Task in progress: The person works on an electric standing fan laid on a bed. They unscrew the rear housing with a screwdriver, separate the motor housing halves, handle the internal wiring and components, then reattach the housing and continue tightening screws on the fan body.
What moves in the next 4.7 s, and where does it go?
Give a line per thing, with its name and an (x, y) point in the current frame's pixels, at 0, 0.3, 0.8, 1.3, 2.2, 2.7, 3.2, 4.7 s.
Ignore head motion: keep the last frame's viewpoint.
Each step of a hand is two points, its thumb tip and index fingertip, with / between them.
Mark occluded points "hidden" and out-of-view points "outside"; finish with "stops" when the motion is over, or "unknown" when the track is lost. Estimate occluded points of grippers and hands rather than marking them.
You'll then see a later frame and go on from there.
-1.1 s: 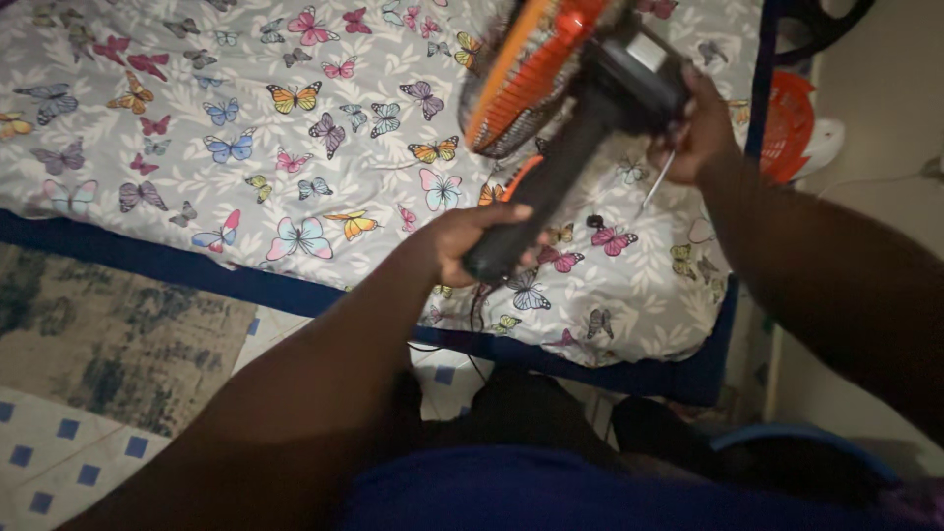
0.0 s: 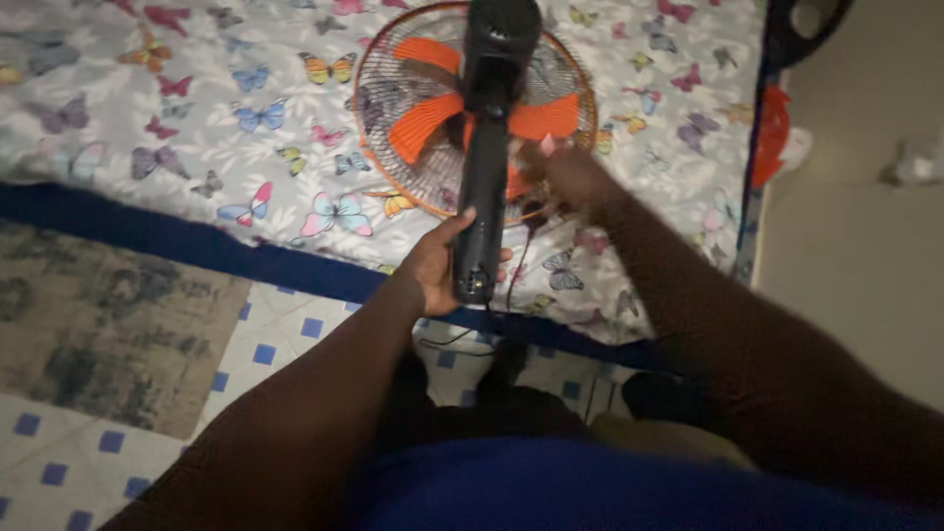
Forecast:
black electric fan with orange blades: (484, 121) (486, 125) (491, 131) (492, 155) (495, 146) (491, 137) stops
red-handled screwdriver: (546, 155) (528, 220) (576, 234) (635, 208) (635, 194) (591, 291) (577, 295) (628, 264)
left hand: (468, 211)/(498, 236) (503, 234)/(501, 252) (506, 245)/(491, 226) (498, 242)/(495, 237) (507, 243)/(508, 237) (529, 243)/(519, 235) stops
right hand: (521, 179)/(520, 166) (496, 201)/(505, 223) (552, 226)/(549, 229) (611, 199)/(619, 205) (601, 211)/(597, 214) (556, 293)/(557, 293) (543, 298)/(543, 296) (617, 259)/(632, 246)

